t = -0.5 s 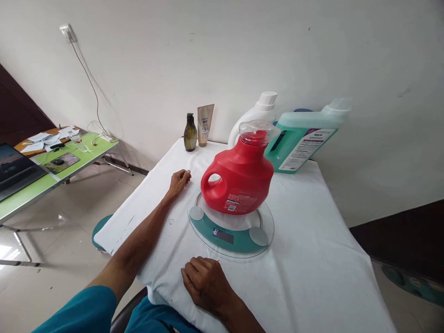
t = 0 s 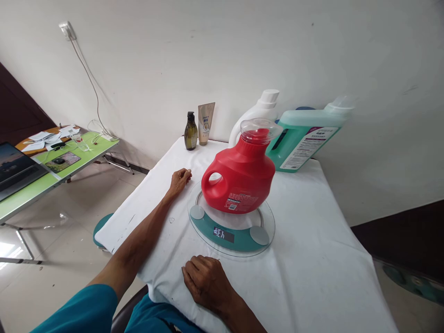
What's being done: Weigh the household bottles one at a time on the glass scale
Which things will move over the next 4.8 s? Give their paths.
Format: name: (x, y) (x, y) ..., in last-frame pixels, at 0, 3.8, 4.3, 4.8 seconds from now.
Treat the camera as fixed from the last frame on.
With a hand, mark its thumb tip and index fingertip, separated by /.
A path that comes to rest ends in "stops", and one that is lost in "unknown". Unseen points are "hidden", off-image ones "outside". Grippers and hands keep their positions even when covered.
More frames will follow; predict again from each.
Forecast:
red detergent bottle: (240, 176) (190, 138) (192, 132) (192, 132)
white detergent bottle: (254, 117) (254, 117) (253, 127) (251, 130)
left hand: (192, 170)/(190, 178) (183, 127)/(176, 132) (252, 125)/(240, 124) (258, 122)/(248, 125)

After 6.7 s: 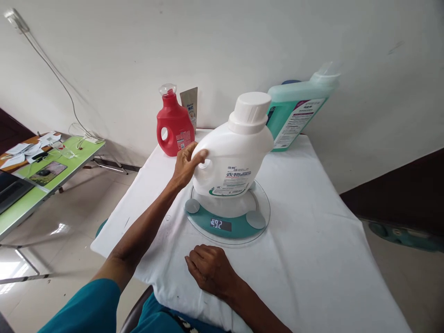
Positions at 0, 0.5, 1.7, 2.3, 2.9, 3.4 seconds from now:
left hand: (205, 148)/(201, 158) (174, 158)/(179, 170) (179, 160)/(180, 171) (182, 161)/(181, 173) (182, 166)/(180, 180) (185, 165)/(184, 179)

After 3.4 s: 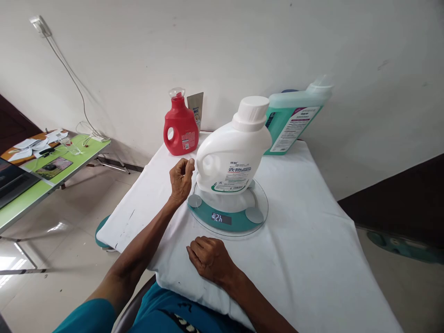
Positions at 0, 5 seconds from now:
left hand: (192, 159)/(190, 173) (278, 111)/(267, 112)

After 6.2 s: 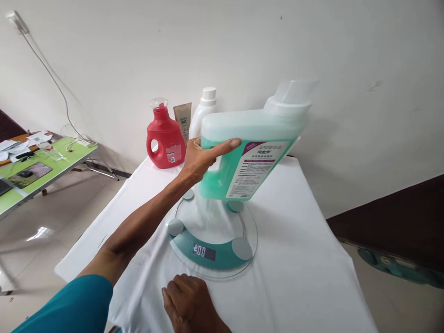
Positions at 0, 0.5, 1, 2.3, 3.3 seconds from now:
clear jug of green liquid: (248, 153) (222, 173) stops
left hand: (242, 138)/(216, 153) (206, 173)/(192, 177) (208, 174)/(196, 177) (168, 178)/(169, 192) (171, 179)/(170, 192)

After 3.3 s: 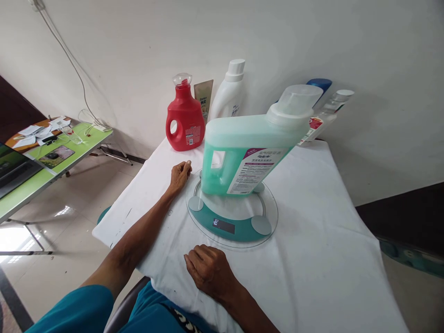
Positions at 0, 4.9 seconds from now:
blue plastic bottle: (319, 87) (290, 114)
left hand: (191, 160)/(190, 173) (301, 106)/(286, 99)

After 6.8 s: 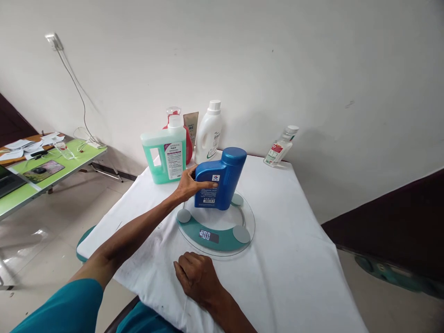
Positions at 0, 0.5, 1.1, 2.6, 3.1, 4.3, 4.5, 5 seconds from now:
blue plastic bottle: (219, 181) (223, 183) (224, 183) (224, 183) (224, 183) (229, 182) stops
left hand: (218, 185)/(212, 171) (219, 189)/(215, 172) (171, 177)/(178, 187) (173, 176)/(178, 188) (174, 177)/(178, 188) (214, 192)/(206, 164) (221, 194)/(213, 170) (223, 187)/(213, 173)

